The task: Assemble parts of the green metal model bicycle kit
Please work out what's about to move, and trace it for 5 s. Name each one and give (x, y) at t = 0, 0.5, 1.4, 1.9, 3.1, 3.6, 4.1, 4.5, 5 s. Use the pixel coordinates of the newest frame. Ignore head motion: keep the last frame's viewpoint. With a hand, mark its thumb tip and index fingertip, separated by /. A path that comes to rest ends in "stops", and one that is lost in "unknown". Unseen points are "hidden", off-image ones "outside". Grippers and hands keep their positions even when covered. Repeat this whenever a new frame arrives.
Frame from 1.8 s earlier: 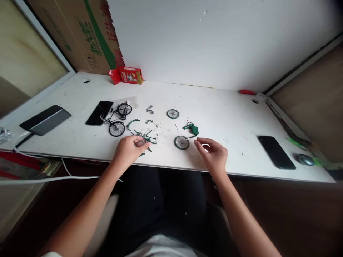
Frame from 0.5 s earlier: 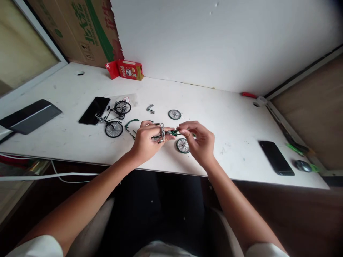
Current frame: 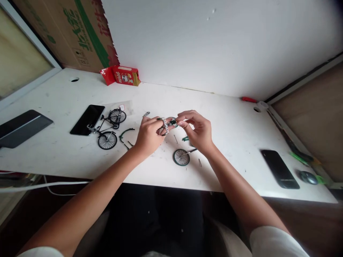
green model bicycle frame with silver handlebar: (168, 126) (172, 113) (165, 121) (166, 122) (164, 119) (166, 121) stops
left hand: (172, 125)/(173, 122) (174, 115)/(169, 119) (173, 122)/(174, 117) (170, 121)/(174, 117) (172, 121)/(171, 118) (173, 122)/(173, 118) (169, 122)/(172, 121) (167, 122)/(173, 122) (170, 122)/(175, 119)
right hand: (178, 122)/(177, 121) (182, 107)/(180, 108) (177, 120)/(176, 118) (176, 122)/(175, 118) (177, 120)/(176, 118) (183, 114)/(181, 114) (178, 119)/(173, 118) (177, 121)/(172, 118) (176, 121)/(174, 114)

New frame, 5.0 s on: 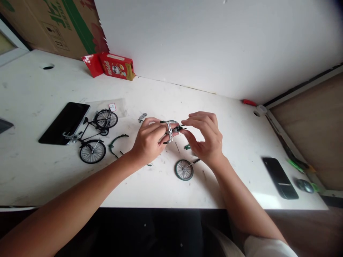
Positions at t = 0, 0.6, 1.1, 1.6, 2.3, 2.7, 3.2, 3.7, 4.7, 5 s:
green model bicycle frame with silver handlebar: (171, 131) (172, 132) (172, 133) (170, 134) (170, 134) (171, 134) (171, 134) (171, 135) (173, 138) (174, 138)
left hand: (174, 132)/(181, 130) (169, 131)/(179, 132) (175, 134)/(178, 135) (178, 134)/(173, 139) (180, 136)/(169, 142) (180, 137)/(168, 143) (181, 138)/(169, 143) (180, 137)/(169, 143) (177, 139)/(179, 140) (176, 139)/(176, 143)
right hand: (182, 131)/(182, 124) (183, 131)/(178, 129) (182, 132)/(180, 130) (180, 130)/(177, 129) (180, 131)/(177, 131) (182, 133)/(178, 133) (181, 133)/(178, 133) (180, 133)/(178, 133) (182, 133)/(184, 127) (180, 133)/(183, 127)

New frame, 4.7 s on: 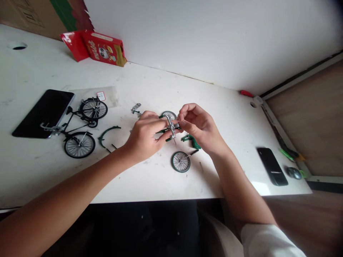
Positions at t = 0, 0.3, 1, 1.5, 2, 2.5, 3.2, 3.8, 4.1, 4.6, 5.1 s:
green model bicycle frame with silver handlebar: (170, 128) (170, 128) (169, 125) (169, 125) (169, 125) (168, 128) (168, 131) (169, 132) (169, 134) stops
small black screwdriver: (192, 153) (192, 153) (192, 153) (196, 151) (213, 129) (215, 126) (209, 131) stops
left hand: (174, 129)/(176, 130) (173, 129)/(173, 134) (177, 129)/(177, 129) (179, 129)/(180, 123) (178, 130)/(179, 123) (180, 129)/(180, 122) (182, 134)/(184, 125) (183, 135)/(185, 127) (183, 136)/(184, 133) (186, 139)/(183, 134) (183, 137)/(183, 132)
right hand: (180, 122)/(181, 115) (178, 121)/(180, 115) (185, 114)/(181, 113) (196, 154)/(192, 151) (217, 133)/(216, 130) (225, 133)/(221, 126) (217, 139)/(215, 132) (210, 136)/(198, 129) (214, 135)/(213, 130) stops

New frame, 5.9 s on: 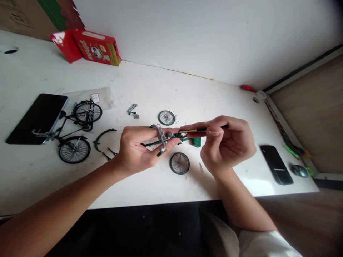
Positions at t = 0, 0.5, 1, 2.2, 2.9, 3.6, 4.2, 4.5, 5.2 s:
green model bicycle frame with silver handlebar: (163, 139) (165, 134) (165, 130) (164, 134) (164, 134) (163, 133) (158, 122) (149, 114) (146, 107)
small black screwdriver: (203, 130) (194, 122) (187, 121) (192, 126) (193, 126) (194, 125) (201, 122) hidden hidden
left hand: (181, 142)/(179, 137) (175, 137)/(174, 134) (172, 136)/(168, 138) (173, 138)/(173, 134) (173, 138)/(173, 135) (173, 138)/(175, 133) (169, 126)/(167, 122) (162, 116)/(160, 114) (155, 109)/(155, 108)
right hand: (211, 128)/(208, 124) (202, 116)/(197, 118) (192, 115)/(188, 118) (199, 123)/(196, 122) (201, 123)/(197, 122) (201, 122)/(199, 121) (218, 113)/(205, 117) (155, 175)/(157, 165) (111, 195)/(109, 201)

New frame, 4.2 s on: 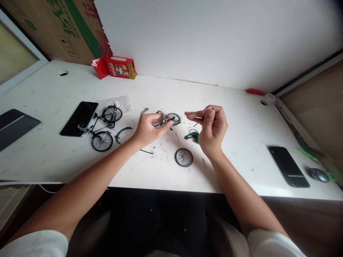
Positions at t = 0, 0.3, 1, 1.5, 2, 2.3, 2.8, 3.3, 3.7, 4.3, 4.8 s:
green model bicycle frame with silver handlebar: (165, 120) (158, 115) (156, 109) (157, 110) (147, 109) (130, 106) (164, 115) (164, 118) (165, 118) (167, 121) (169, 123)
small black screwdriver: (199, 118) hidden hidden hidden hidden (143, 151) (194, 110) (195, 114) hidden hidden hidden
left hand: (174, 123)/(173, 120) (169, 116)/(167, 114) (163, 110)/(163, 109) (165, 114)/(167, 109) (155, 111)/(156, 107) (139, 109)/(139, 104) (171, 116)/(173, 112) (173, 120)/(176, 114) (174, 122)/(177, 114) (176, 123)/(178, 118) (176, 125)/(179, 120)
right hand: (211, 110)/(202, 115) (162, 159)/(164, 154) (127, 178)/(126, 183) (119, 175)/(121, 178) (125, 170)/(123, 173) (138, 155)/(137, 155) (178, 110)/(178, 107) (182, 112)/(182, 111) (183, 110)/(183, 114) stops

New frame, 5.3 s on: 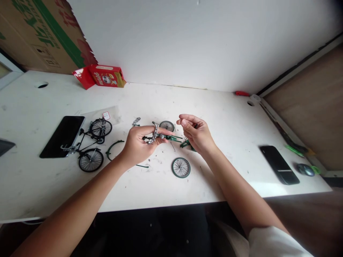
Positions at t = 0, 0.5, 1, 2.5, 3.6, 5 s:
green model bicycle frame with silver handlebar: (162, 137) (165, 143) (165, 153) (159, 175) (161, 178) (158, 175)
left hand: (169, 137)/(172, 132) (174, 145)/(173, 138) (174, 160)/(175, 156) (165, 184)/(168, 175) (167, 187)/(170, 180) (161, 180)/(168, 174)
right hand: (181, 120)/(179, 118) (178, 130)/(178, 132) (174, 151)/(174, 150) (169, 166)/(165, 168) (169, 163)/(168, 174) (171, 156)/(176, 166)

